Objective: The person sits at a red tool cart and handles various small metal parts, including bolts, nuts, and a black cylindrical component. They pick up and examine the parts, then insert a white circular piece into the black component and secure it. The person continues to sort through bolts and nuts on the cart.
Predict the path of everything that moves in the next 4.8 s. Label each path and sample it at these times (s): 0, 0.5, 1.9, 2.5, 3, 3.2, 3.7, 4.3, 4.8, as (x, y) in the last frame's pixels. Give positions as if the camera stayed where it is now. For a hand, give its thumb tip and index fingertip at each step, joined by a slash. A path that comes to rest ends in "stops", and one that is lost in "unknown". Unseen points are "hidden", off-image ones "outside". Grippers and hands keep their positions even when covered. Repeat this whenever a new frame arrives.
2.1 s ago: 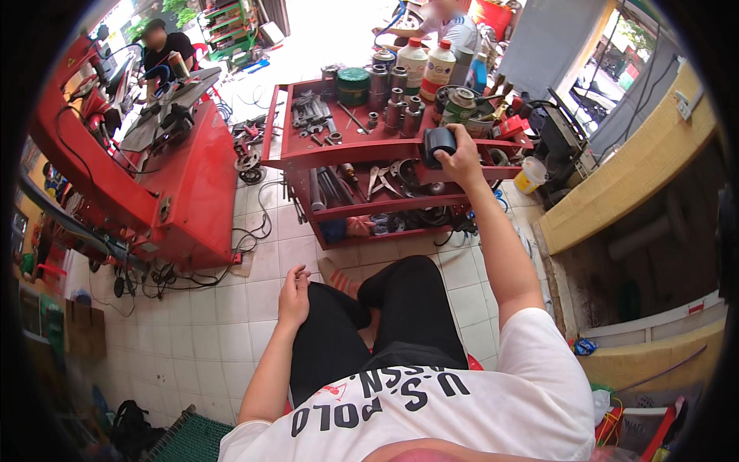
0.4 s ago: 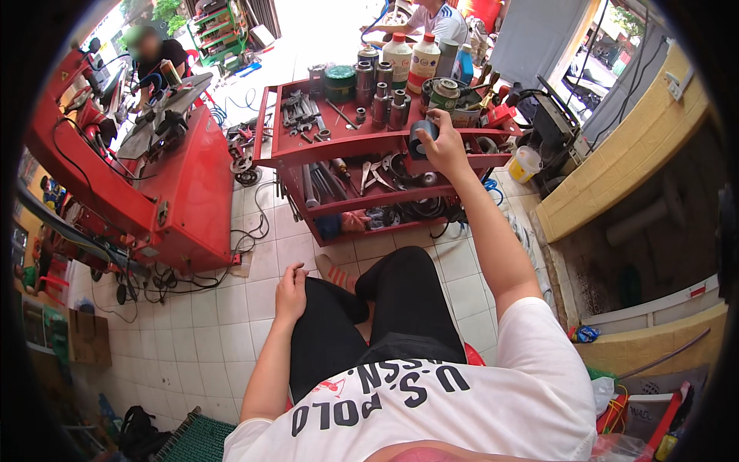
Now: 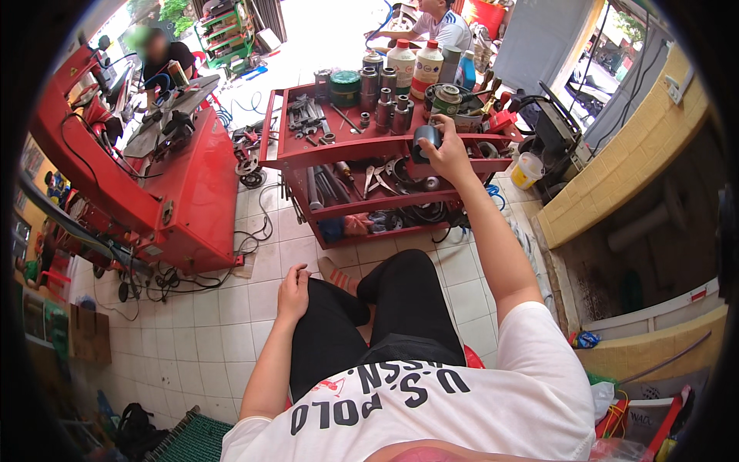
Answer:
left hand: (304, 270)/(304, 266) (297, 237)/(293, 228) (293, 127)/(283, 111) (295, 135)/(291, 114) (291, 136)/(289, 116) (289, 137)/(289, 117) (287, 136)/(288, 118) (288, 138)/(288, 120) (289, 131)/(287, 119)
right hand: (417, 139)/(437, 117) (394, 125)/(404, 110) (358, 100)/(355, 106) (374, 98)/(366, 101) (380, 99)/(366, 100) (383, 99)/(367, 97) (379, 98)/(366, 98) (376, 98)/(367, 101) (333, 115)/(330, 122)

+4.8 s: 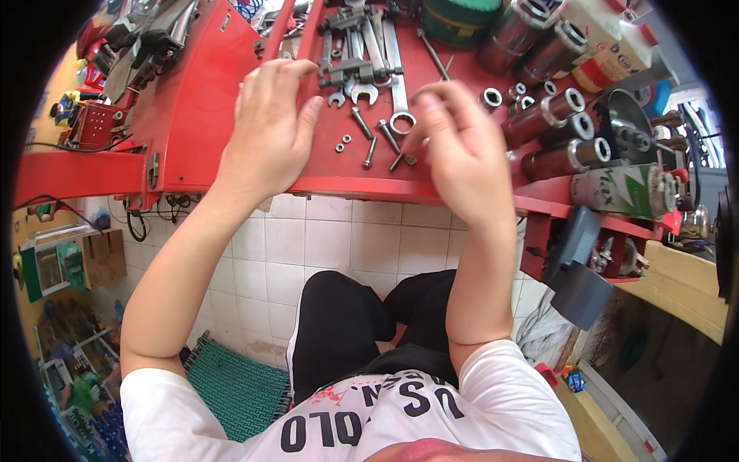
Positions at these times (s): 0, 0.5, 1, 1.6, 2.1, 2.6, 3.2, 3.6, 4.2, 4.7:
gray metal puller tool with screw: (352, 72) (352, 72) (352, 72) (352, 72) (352, 72) (352, 72) (352, 72) (347, 67) outside outside
left hand: (311, 98)/(309, 66) (305, 95)/(309, 60) (301, 96)/(311, 59) (284, 102)/(300, 72) (279, 108)/(305, 79) (285, 112)/(307, 86) (304, 104)/(311, 73) (310, 96)/(311, 56) (312, 90)/(313, 48) (317, 91)/(317, 50)
right hand: (424, 98)/(414, 105) (297, 142)/(326, 154) (343, 95)/(354, 111) (561, 110)/(511, 98) (576, 149)/(575, 189) (570, 127)/(564, 139) (479, 90)/(475, 88) (362, 76)/(359, 48) outside outside

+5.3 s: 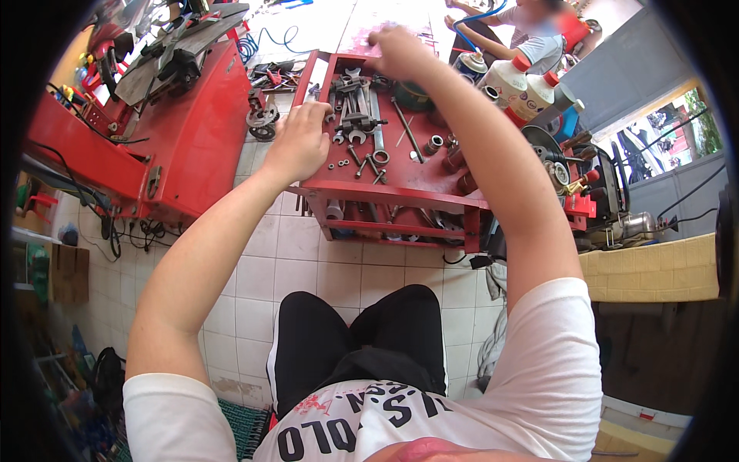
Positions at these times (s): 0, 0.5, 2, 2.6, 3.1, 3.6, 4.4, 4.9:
metal tool with toothed sprocket: (379, 66) (385, 41) (411, 123) (420, 119) stops
thin silver flange bolt: (380, 177) (380, 177) (380, 177) (381, 176) (396, 171) (414, 166) hidden hidden
left hand: (321, 134)/(326, 109) (322, 134)/(329, 107) (324, 130)/(329, 103) (326, 129)/(330, 103) (325, 129)/(329, 103) (324, 129)/(329, 103) (328, 129)/(333, 102) (329, 117)/(330, 86)
right hand: (368, 71)/(371, 50) (371, 36)/(378, 23) (423, 122)/(406, 93) (392, 169)/(383, 165) (403, 156)/(392, 149) (428, 162)/(420, 156) (393, 139)/(394, 128) (470, 310)/(467, 305)

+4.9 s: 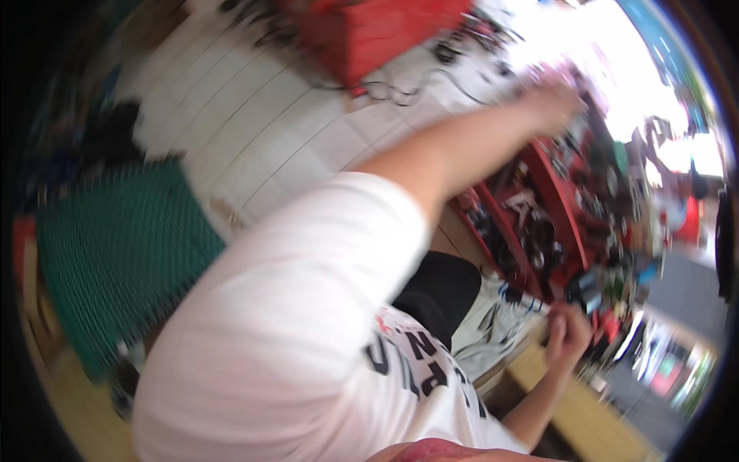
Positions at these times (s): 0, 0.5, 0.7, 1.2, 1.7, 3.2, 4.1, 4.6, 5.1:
red plastic chair: hidden (297, 245) (297, 245) (297, 245) (266, 287) (367, 385) (311, 369) (346, 366) (346, 366)
left hand: (562, 114)/(578, 99) (490, 195)/(484, 155) (468, 235)/(466, 191) (315, 280)/(317, 246) (274, 273)/(274, 253) (388, 35)/(379, 26) (508, 65)/(506, 66) (487, 60)/(477, 54) (550, 56)/(538, 48)
right hand: (557, 310)/(554, 306) (505, 338)/(500, 336) (481, 326)/(480, 320) (453, 379)/(455, 376) (436, 383)/(429, 381) (397, 349)/(383, 346) (244, 324)/(236, 317) (422, 295)/(416, 292) (548, 222)/(539, 222)

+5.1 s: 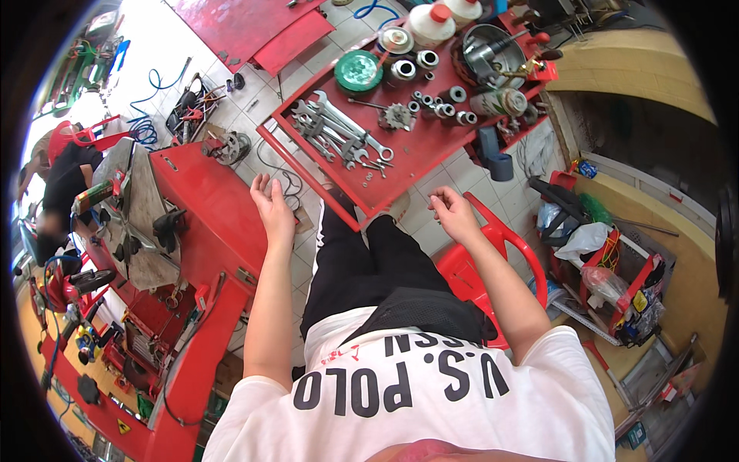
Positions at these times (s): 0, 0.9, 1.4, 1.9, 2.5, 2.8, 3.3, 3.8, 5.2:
left hand: (275, 180)/(261, 174) (290, 113)/(275, 100) (293, 113)/(276, 102) (296, 112)/(283, 106) (296, 111)/(286, 109) (294, 112)/(284, 109) (288, 109)/(279, 109) stops
right hand: (433, 200)/(431, 199) (384, 188)/(378, 201) (386, 189)/(381, 203) (387, 189)/(381, 203) (386, 189)/(381, 202) (383, 191)/(377, 203) (369, 185)/(366, 193) (343, 169)/(368, 156) (394, 183)/(397, 181)

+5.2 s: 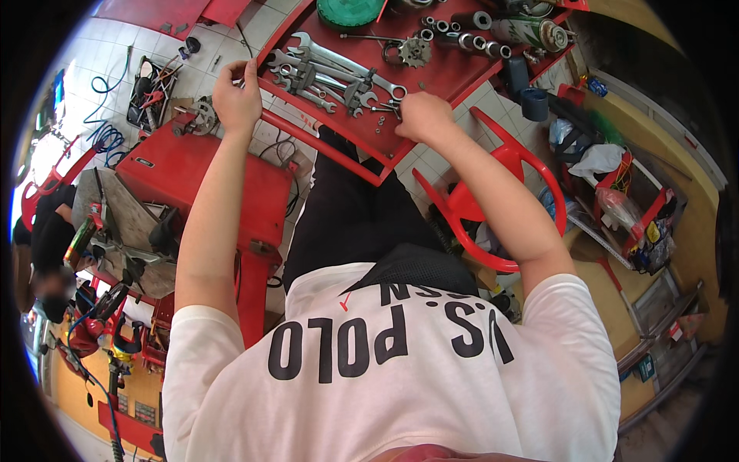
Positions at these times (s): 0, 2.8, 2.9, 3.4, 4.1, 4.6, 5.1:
left hand: (255, 62)/(248, 66) outside outside outside (370, 210)/(321, 162) (300, 218)/(295, 224) (357, 159)/(356, 164)
right hand: (410, 122)/(412, 119) outside outside outside (672, 303)/(680, 278) (487, 201)/(482, 197) (538, 168)/(532, 165)

